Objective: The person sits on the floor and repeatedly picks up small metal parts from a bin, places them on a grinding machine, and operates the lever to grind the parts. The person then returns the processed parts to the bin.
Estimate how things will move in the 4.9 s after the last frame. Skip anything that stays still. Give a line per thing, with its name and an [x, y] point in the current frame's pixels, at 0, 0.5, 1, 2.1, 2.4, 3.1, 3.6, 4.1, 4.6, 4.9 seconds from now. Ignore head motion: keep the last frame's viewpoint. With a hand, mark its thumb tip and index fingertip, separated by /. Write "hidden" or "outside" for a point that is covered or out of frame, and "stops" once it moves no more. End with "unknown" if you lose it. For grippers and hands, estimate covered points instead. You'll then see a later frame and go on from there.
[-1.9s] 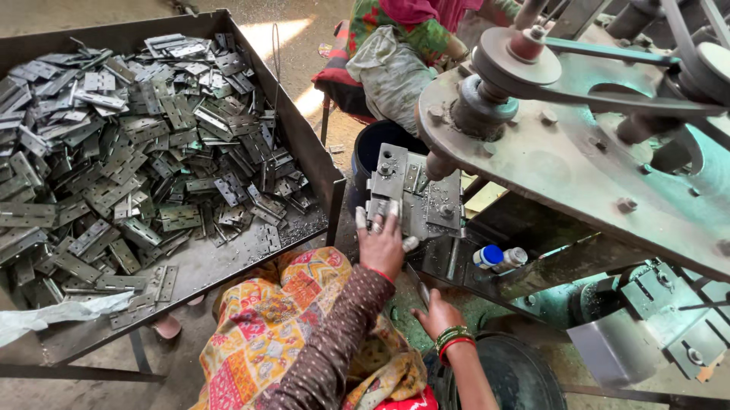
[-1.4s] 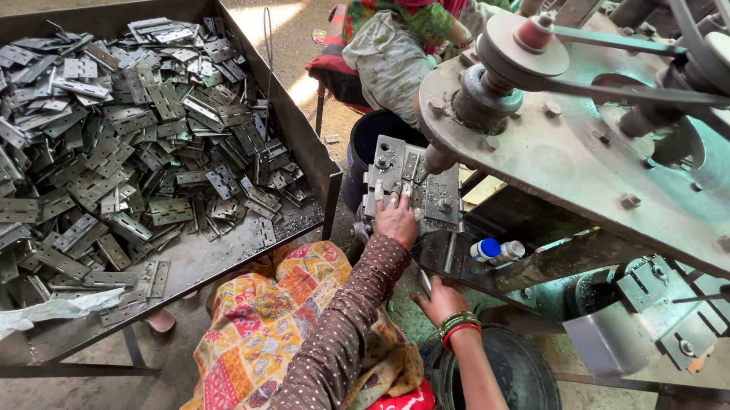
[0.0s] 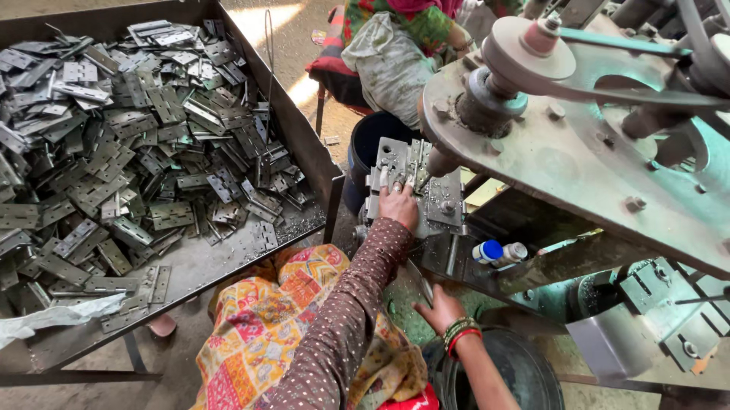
metal lever handle: [424, 286] [415, 295] [412, 297] [430, 282] [427, 280] [425, 284] [414, 293] [415, 288] [415, 293] [418, 295]
steel hinge: [409, 179] [410, 169] [411, 174] [406, 199] [402, 199] [408, 191] [405, 196] [410, 174] [415, 166] [416, 169]
left hand: [411, 207]/[409, 208] [408, 198]/[406, 202] [408, 198]/[405, 201] [418, 209]/[418, 204] [392, 217]/[386, 196] [410, 215]/[408, 214] [410, 217]/[407, 217] [410, 210]/[407, 213] [412, 199]/[409, 200] [415, 205]/[414, 205]
right hand: [413, 309]/[435, 303] [412, 312]/[427, 304] [408, 313]/[420, 307] [432, 287]/[442, 280] [432, 288]/[440, 281] [423, 294]/[434, 285] [406, 317]/[426, 301] [407, 309]/[420, 304] [412, 309]/[425, 303] [414, 307]/[427, 298]

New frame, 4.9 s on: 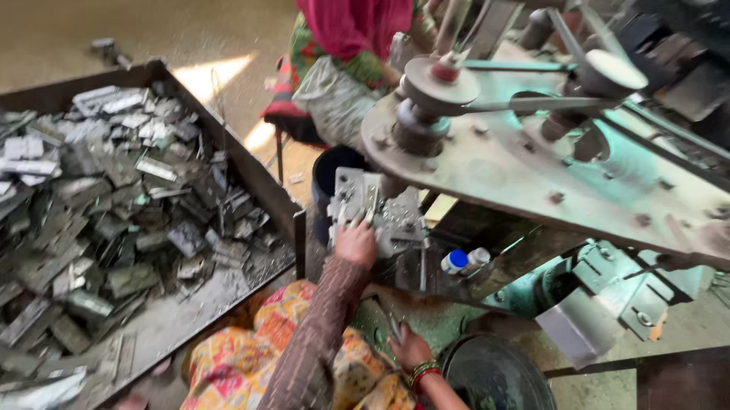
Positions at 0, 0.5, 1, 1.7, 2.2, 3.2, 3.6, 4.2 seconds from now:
metal lever handle: [392, 325] [406, 312] [414, 303] [416, 295] [416, 301] [401, 307] stops
steel hinge: hidden hidden hidden hidden hidden [190, 284] [334, 227] [368, 236]
small bunch of steel hinges: hidden hidden hidden [194, 293] [180, 299] [172, 299] [167, 325] [167, 325]
left hand: [374, 236]/[373, 237] [225, 296]/[204, 292] [201, 279]/[171, 276] [194, 301]/[181, 292] [186, 305]/[174, 297] [185, 284]/[178, 284] [346, 248]/[345, 227] [377, 260]/[374, 253]
right hand: [390, 337]/[401, 326] [403, 331]/[420, 318] [409, 323]/[426, 306] [412, 314]/[427, 299] [411, 318]/[428, 303] [397, 324]/[417, 315] [392, 330]/[411, 320] [389, 326]/[411, 309]

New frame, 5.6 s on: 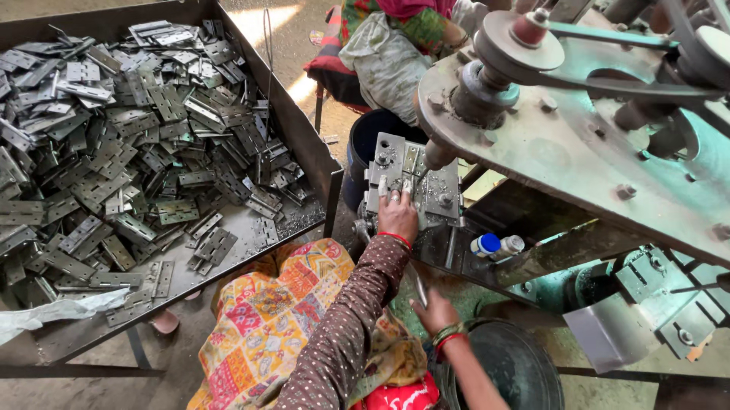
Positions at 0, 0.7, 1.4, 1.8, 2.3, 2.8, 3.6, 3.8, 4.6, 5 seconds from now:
metal lever handle: [419, 288] [418, 290] [415, 292] [425, 281] [425, 274] [427, 278] [427, 275] [425, 279] [414, 285] [418, 294]
steel hinge: [405, 187] [407, 179] [409, 169] [410, 180] [410, 184] [416, 219] [393, 200] [392, 205] [407, 184] [409, 182]
left hand: [410, 211]/[407, 211] [413, 200]/[410, 203] [410, 193]/[408, 196] [408, 208]/[406, 210] [410, 218]/[408, 200] [412, 237]/[409, 223] [398, 213]/[384, 192] [405, 231]/[404, 212] [408, 206]/[407, 204] [411, 200]/[409, 198]
right hand: [412, 302]/[429, 295] [415, 304]/[431, 301] [411, 304]/[425, 302] [422, 292]/[436, 289] [430, 278]/[439, 270] [433, 277]/[440, 270] [432, 281]/[439, 274] [432, 281]/[438, 274] [406, 304]/[423, 293] [412, 305]/[429, 300]

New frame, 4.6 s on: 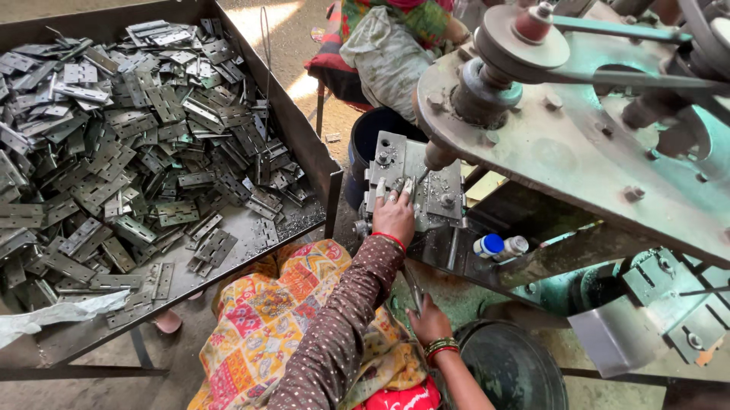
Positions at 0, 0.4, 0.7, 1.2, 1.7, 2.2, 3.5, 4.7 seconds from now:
metal lever handle: [415, 290] [419, 300] [416, 300] [417, 304] [434, 287] [434, 285] [426, 285] [415, 305]
steel hinge: [406, 189] [409, 187] [406, 188] [414, 179] [412, 174] [412, 174] [412, 174] [413, 161]
steel hinge: [218, 245] [218, 245] [218, 245] [218, 245] [218, 245] [216, 241] [402, 203] [406, 189]
left hand: [408, 211]/[407, 209] [411, 205]/[409, 203] [409, 215]/[405, 216] [411, 210]/[409, 209] [281, 238]/[269, 226] [220, 247]/[218, 248] [407, 228]/[404, 224] [410, 208]/[407, 204]
right hand: [407, 311]/[424, 299] [413, 312]/[430, 307] [410, 316]/[425, 306] [410, 315]/[424, 313] [428, 305]/[446, 302] [425, 301]/[444, 299] [412, 303]/[435, 296] [410, 317]/[423, 312]

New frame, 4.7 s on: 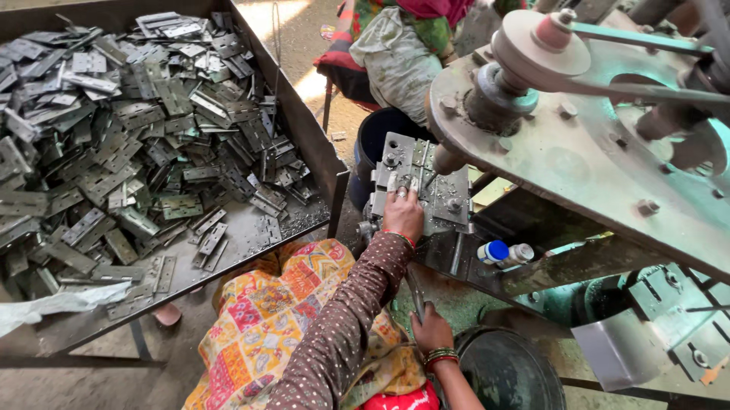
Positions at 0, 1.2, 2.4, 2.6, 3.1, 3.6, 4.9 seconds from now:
metal lever handle: [417, 300] [430, 280] [430, 276] [429, 277] [391, 284] hidden [424, 276]
steel hinge: [414, 182] [411, 217] [414, 193] [414, 185] hidden hidden [412, 181]
left hand: [417, 202]/[414, 198] [425, 239]/[422, 225] [417, 217]/[415, 204] [418, 204]/[417, 191] [438, 199]/[437, 189] [429, 199]/[425, 191] [414, 203]/[411, 200]
right hand: [412, 311]/[426, 307] [432, 286]/[456, 269] [420, 297]/[442, 286] [422, 295]/[442, 286] [395, 305]/[400, 295] [422, 294]/[416, 299] [418, 298]/[437, 294]

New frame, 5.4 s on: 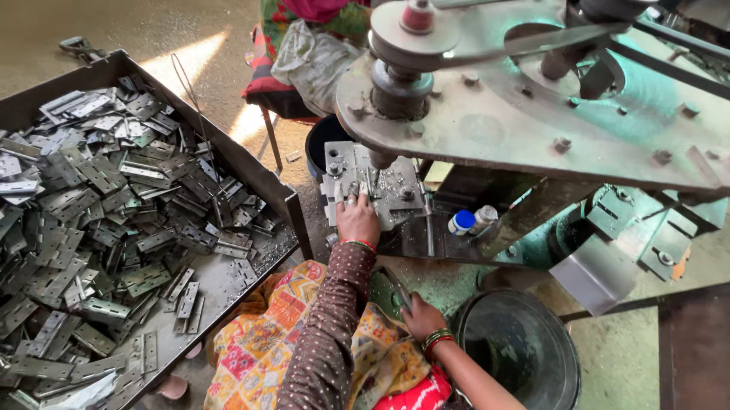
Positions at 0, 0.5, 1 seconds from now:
metal lever handle: [401, 293] [408, 298] [403, 276]
left hand: [369, 211]/[367, 208] [374, 203]/[374, 204] [269, 306]/[264, 294]
right hand: [402, 310]/[413, 302] [407, 307]/[418, 301] [407, 304]/[419, 287]

